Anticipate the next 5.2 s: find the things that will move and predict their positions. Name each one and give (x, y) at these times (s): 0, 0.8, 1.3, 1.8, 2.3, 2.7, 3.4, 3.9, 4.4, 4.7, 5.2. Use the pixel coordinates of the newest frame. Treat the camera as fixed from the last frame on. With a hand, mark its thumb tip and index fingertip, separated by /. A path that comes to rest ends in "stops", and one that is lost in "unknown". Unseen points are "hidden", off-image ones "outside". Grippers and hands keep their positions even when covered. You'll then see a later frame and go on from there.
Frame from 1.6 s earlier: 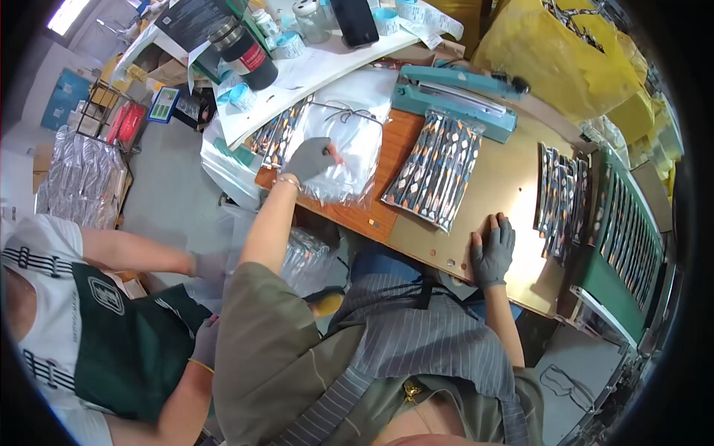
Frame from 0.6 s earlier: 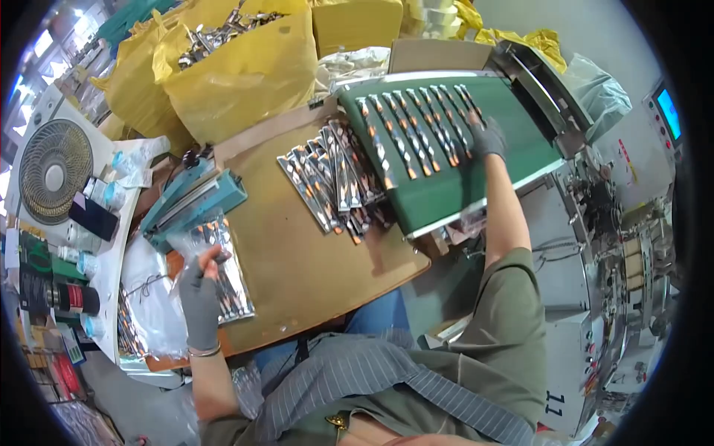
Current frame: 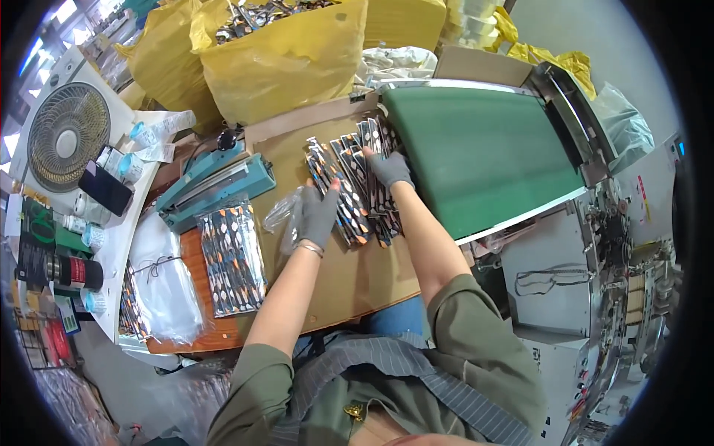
clear plastic bag: (286, 217) (238, 238) (280, 296) (298, 289) (282, 298) (244, 248) (254, 290) (216, 311) (216, 250) (220, 254) (208, 267)
large bundle of wrapped chopsticks: (355, 190) (296, 254) (323, 352) (330, 342) (290, 296) (247, 242) (258, 285) (222, 310) (217, 253) (220, 254) (208, 267)
teal heat sealer: (214, 184) (214, 184) (214, 184) (214, 184) (214, 184) (214, 184) (214, 184) (214, 184) (173, 186) (191, 191) (211, 189)
left hand: (334, 181)/(313, 180) (316, 286)/(286, 220) (259, 272)/(290, 276) (305, 339)/(293, 337) (249, 239)/(243, 238) (213, 204)/(216, 207) (196, 253)/(204, 246) (205, 287)/(171, 233) (206, 221)/(214, 215) (195, 222)/(207, 219) (185, 237)/(183, 236)
right hand: (364, 150)/(388, 159) (288, 294)/(290, 205) (312, 305)/(287, 271) (344, 286)/(314, 290) (314, 251)/(311, 241) (312, 160)/(320, 151) (317, 191)/(317, 189) (232, 230)/(250, 237) (192, 141)/(199, 133) (225, 156)/(231, 155) (298, 154)/(303, 138)

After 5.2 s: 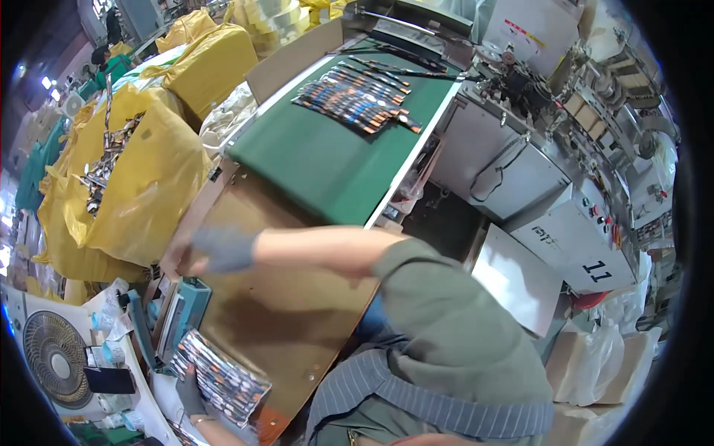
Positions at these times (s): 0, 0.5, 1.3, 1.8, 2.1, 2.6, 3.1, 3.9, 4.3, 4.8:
small bunch of patterned chopstick sleeves: (430, 75) (420, 86) (385, 55) (294, 199) (349, 216) (299, 265) (291, 205) (210, 255) (201, 249) (310, 265)
single wrapped chopstick pack: hidden hidden hidden hidden hidden hidden hidden (315, 228) (301, 241) (347, 137)
left hand: (188, 367)/(187, 367) (209, 365)/(205, 363) (241, 322)/(236, 318) (236, 184)/(255, 183) (337, 233)/(338, 237) (287, 263)/(299, 284) (290, 222)/(288, 214) (234, 199)/(242, 202) (210, 221)/(219, 221) (320, 288)/(322, 282)
right hand: (205, 256)/(200, 239) (429, 88)/(430, 83) (405, 94)/(405, 91) (372, 247)/(364, 240) (350, 206)/(344, 199) (385, 98)/(386, 96) (353, 108)/(357, 108) (373, 226)/(377, 233) (373, 248)/(384, 260) (423, 76)/(433, 62)

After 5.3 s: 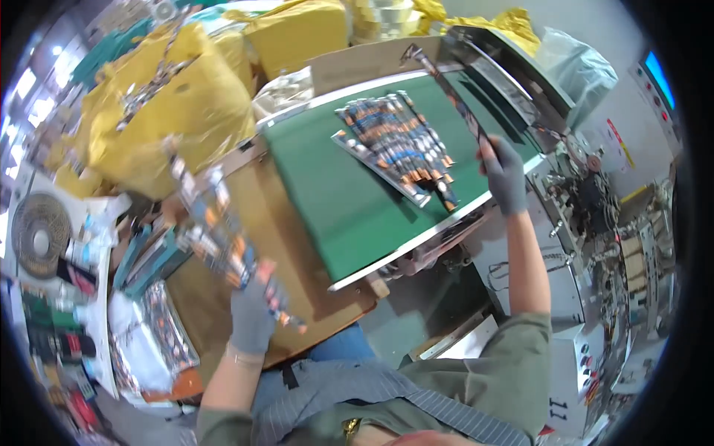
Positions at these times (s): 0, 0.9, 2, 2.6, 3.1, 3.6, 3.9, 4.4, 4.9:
small bunch of patterned chopstick sleeves: (229, 245) (249, 358) (172, 346) (162, 345) (149, 342) (133, 348) (151, 346) (119, 349) (170, 347)
bare wooden chopsticks: hidden hidden (164, 318) (220, 235) hidden hidden hidden hidden hidden
bare wooden chopsticks: hidden hidden hidden hidden hidden hidden (127, 332) (147, 316) (174, 295)
left hand: (260, 262)/(274, 262) (275, 399)/(274, 391) (193, 377)/(198, 375) (188, 372)/(195, 373) (176, 369)/(182, 368) (158, 365)/(166, 361) (171, 371)/(184, 376) (144, 373)/(154, 370) (182, 377)/(189, 369)
right hand: (486, 147)/(481, 147) (280, 328)/(274, 306) (198, 345)/(189, 334) (235, 189)/(230, 182) (112, 71)/(135, 36) (111, 310)/(125, 311) (129, 338)/(140, 337) (176, 360)/(170, 360) (142, 275)/(151, 292)

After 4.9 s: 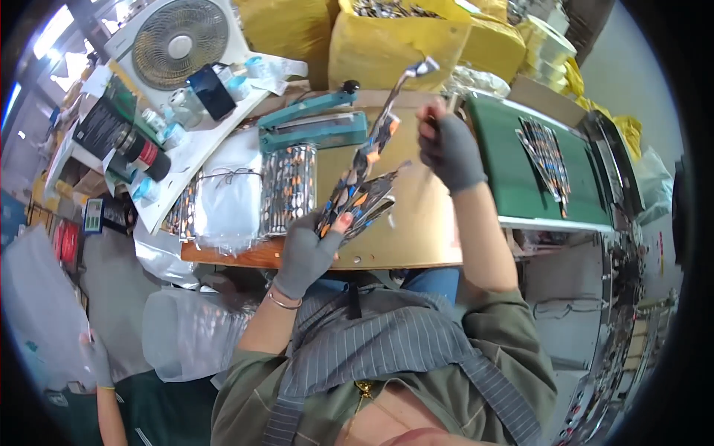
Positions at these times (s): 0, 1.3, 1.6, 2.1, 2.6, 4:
small bunch of patterned chopstick sleeves: (357, 190) (347, 194) (329, 199) (356, 207) (343, 224) (342, 198)
bare wooden chopsticks: (438, 139) (457, 147) (499, 125) (439, 134) (409, 126) (394, 266)
left hand: (352, 223)/(348, 225) (339, 222)/(337, 219) (318, 225)/(318, 232) (326, 239)/(325, 212) (323, 244)/(328, 230) (329, 238)/(349, 218)
right hand: (416, 110)/(408, 128) (443, 113)/(433, 119) (507, 78)/(497, 79) (411, 106)/(404, 120) (400, 142)/(394, 149) (388, 205)/(368, 201)

